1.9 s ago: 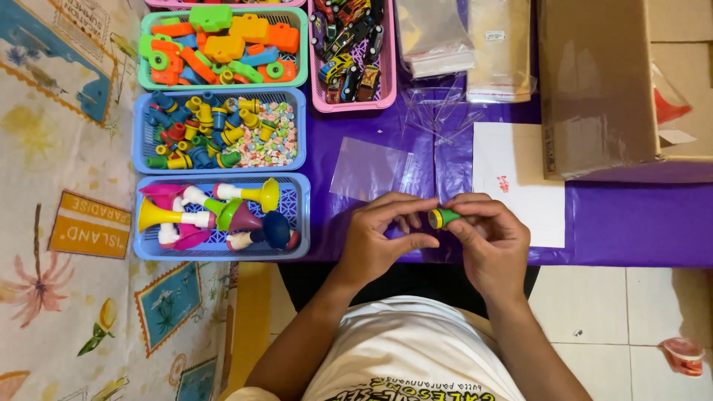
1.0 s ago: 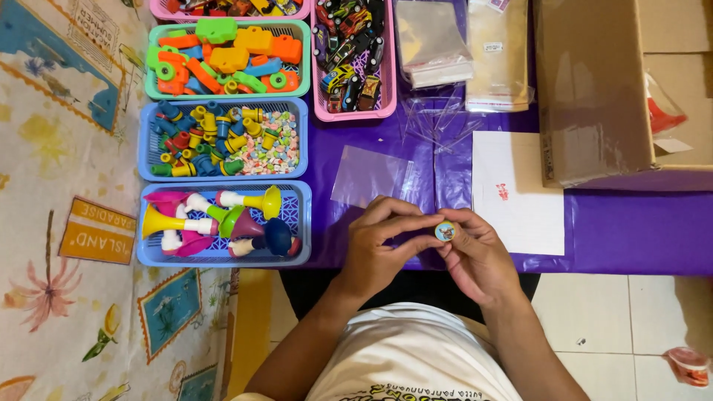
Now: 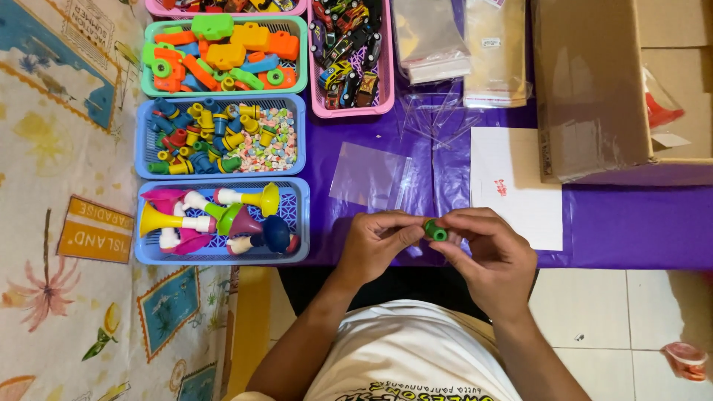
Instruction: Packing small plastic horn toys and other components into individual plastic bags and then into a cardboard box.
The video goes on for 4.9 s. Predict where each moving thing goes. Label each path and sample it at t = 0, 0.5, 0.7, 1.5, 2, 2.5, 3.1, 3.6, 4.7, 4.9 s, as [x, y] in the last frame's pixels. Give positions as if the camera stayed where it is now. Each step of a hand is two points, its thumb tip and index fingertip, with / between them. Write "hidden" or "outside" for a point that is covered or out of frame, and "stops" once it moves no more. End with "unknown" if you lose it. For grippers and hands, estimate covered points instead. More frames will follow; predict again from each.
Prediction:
green toy stamp with yellow cap: [435, 231] [431, 220] [433, 224] [431, 221] [428, 218] [435, 212] [430, 215] [418, 199] hidden hidden
small clear plastic bag: [372, 176] [372, 176] [372, 176] [372, 176] [372, 176] [372, 176] [378, 182] [386, 182] stops
left hand: [425, 230]/[430, 221] [427, 227]/[422, 211] [425, 230]/[419, 205] [431, 233]/[425, 203] [427, 232]/[421, 201] [394, 198]/[400, 178] [391, 191]/[389, 181] [400, 188]/[398, 180] [406, 189]/[407, 180] [401, 187]/[401, 171]
right hand: [433, 245]/[447, 218] [434, 234]/[442, 215] [435, 231]/[439, 230] [437, 227]/[444, 218] [436, 226]/[440, 211] [436, 223]/[444, 213] [424, 224]/[430, 201] [416, 200]/[429, 192] [393, 223]/[401, 202] [397, 214]/[399, 205]

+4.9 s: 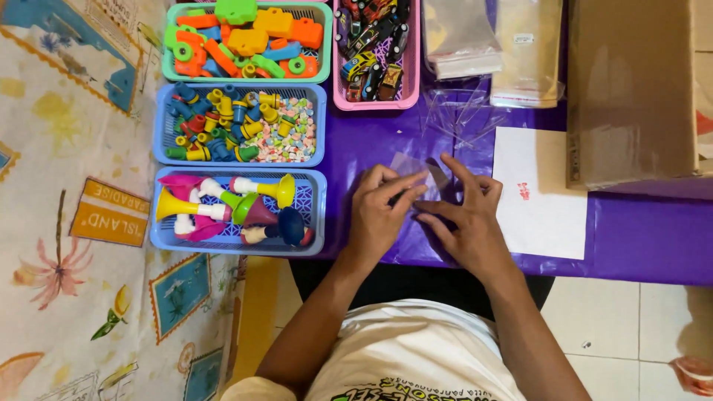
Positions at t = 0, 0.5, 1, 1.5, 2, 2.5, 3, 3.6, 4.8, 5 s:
green toy stamp with yellow cap: hidden [415, 208] [421, 206] [423, 207] [418, 206] [416, 203] [412, 202] [397, 197] stops
small clear plastic bag: [413, 180] [412, 192] [432, 212] [428, 211] [438, 203] [443, 201] [440, 200] [425, 187] [419, 186] [419, 186]
left hand: [423, 187]/[424, 171] [416, 198]/[417, 182] [416, 211]/[430, 168] [414, 193]/[426, 189] [428, 218]/[425, 170] [429, 215]/[418, 163] [422, 215]/[403, 152] [403, 206]/[379, 153] [229, 156]/[229, 150] [229, 154]/[229, 148]
right hand: [417, 215]/[419, 205] [436, 212]/[424, 210] [455, 205]/[440, 210] [442, 224]/[446, 221] [448, 219]/[449, 212] [466, 203]/[492, 176] [462, 199]/[486, 167] [451, 204]/[469, 166] [289, 133]/[272, 117] [280, 128]/[263, 113]

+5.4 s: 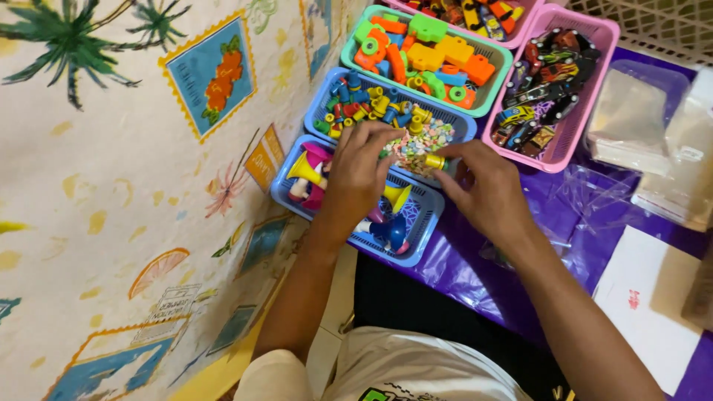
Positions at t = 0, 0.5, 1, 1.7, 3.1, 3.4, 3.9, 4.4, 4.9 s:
yellow toy stamp: [435, 162] [529, 286] [568, 316] [547, 308] [533, 309] [526, 302] [539, 295] [547, 303] [579, 315]
green stamp cap: [444, 164] [549, 294] [576, 321] [568, 316] hidden [533, 300] stops
left hand: [396, 155]/[405, 133] [554, 301]/[561, 281] [583, 325]/[592, 310] [578, 322]/[585, 311] [557, 328]/[565, 307] [543, 317]/[550, 295] [566, 313]/[574, 288] [573, 318]/[579, 295] [596, 324]/[620, 270]
right hand: [434, 173]/[436, 153] [549, 308]/[569, 292] [584, 333]/[610, 315] [575, 323]/[586, 306] [550, 311]/[551, 298] [542, 300]/[539, 292] [552, 300]/[551, 291] [580, 313]/[557, 291] [608, 328]/[608, 312]

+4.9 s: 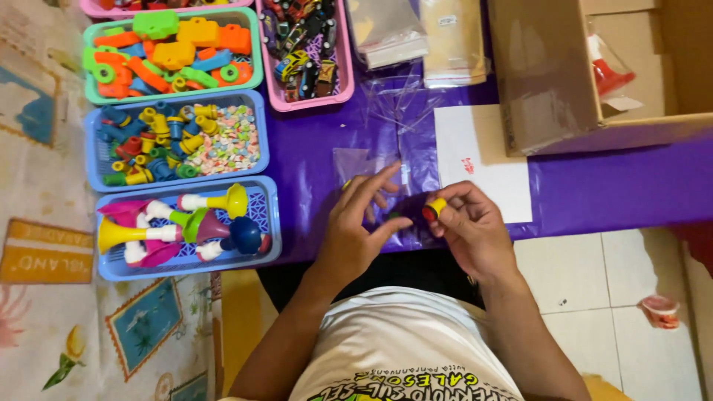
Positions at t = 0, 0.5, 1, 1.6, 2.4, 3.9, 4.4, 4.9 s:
yellow toy stamp: [435, 208] [492, 177] [482, 176] [509, 172] [468, 181] [496, 181] [443, 205] [427, 218]
left hand: [412, 218]/[395, 163] [455, 220]/[482, 193] [448, 217]/[471, 193] [447, 217]/[470, 193] [441, 226]/[453, 208] [446, 213]/[460, 199] [401, 236]/[393, 211] [400, 228]/[399, 203]
right hand: [441, 209]/[440, 195] [496, 178]/[499, 168] [490, 176]/[488, 172] [512, 172]/[506, 163] [471, 181]/[474, 178] [507, 183]/[503, 173] [452, 203]/[445, 192] [433, 218]/[433, 205]

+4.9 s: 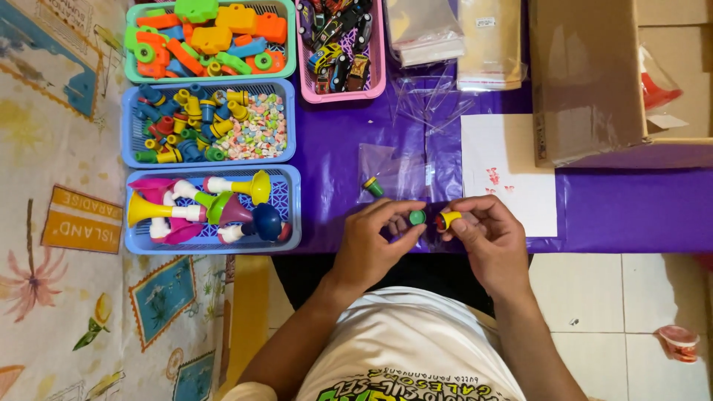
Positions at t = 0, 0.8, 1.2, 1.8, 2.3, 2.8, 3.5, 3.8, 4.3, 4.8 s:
yellow toy stamp: [449, 221] [430, 219] [434, 217] [442, 225] [431, 212] [431, 230] [426, 221] [420, 209] [421, 211] [433, 212]
green stamp cap: [417, 217] [418, 218] [423, 217] [431, 226] [420, 220] [424, 242] [429, 217] [412, 203] [411, 205] [423, 207]
left hand: [422, 228]/[424, 202] [426, 233]/[421, 205] [428, 230]/[431, 198] [440, 244]/[439, 206] [422, 221]/[423, 201] [422, 241]/[425, 229] [430, 235]/[430, 207] [423, 214]/[411, 179] [419, 215]/[400, 167] [427, 223]/[426, 191]
right hand: [455, 221]/[456, 208] [435, 222]/[439, 209] [440, 221]/[442, 209] [447, 226]/[446, 214] [420, 243]/[447, 199] [421, 248]/[440, 216] [425, 231]/[434, 213] [432, 231]/[431, 220] [434, 224]/[440, 201] [437, 220]/[443, 205]

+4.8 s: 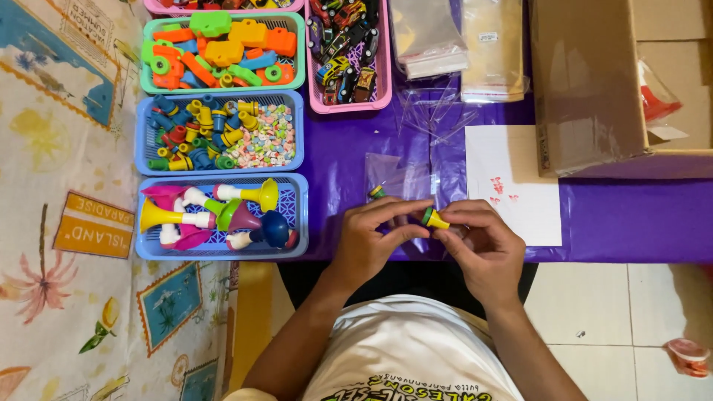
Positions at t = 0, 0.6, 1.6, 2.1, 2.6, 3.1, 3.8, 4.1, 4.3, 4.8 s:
yellow toy stamp: [438, 221] [439, 218] [434, 217] [432, 216] [431, 218] [433, 212] [422, 211] [418, 213] [419, 214] [422, 203]
green stamp cap: [428, 216] [426, 217] [422, 216] [426, 222] [428, 222] [421, 216] [411, 211] [406, 211] [407, 215] [418, 198]
left hand: [432, 231]/[431, 200] [430, 234]/[426, 199] [424, 225]/[421, 203] [429, 229]/[405, 169] [429, 230]/[403, 168] [425, 232]/[414, 197] [414, 224]/[410, 192] [411, 222]/[406, 196] [414, 223]/[413, 201] [419, 209]/[418, 184]
right hand: [441, 229]/[447, 214] [446, 224]/[446, 208] [441, 224]/[445, 208] [440, 214]/[430, 203] [438, 211]/[422, 202] [440, 216]/[443, 203] [429, 217]/[434, 202] [420, 221]/[430, 202] [430, 215]/[430, 202] [420, 214]/[431, 193]

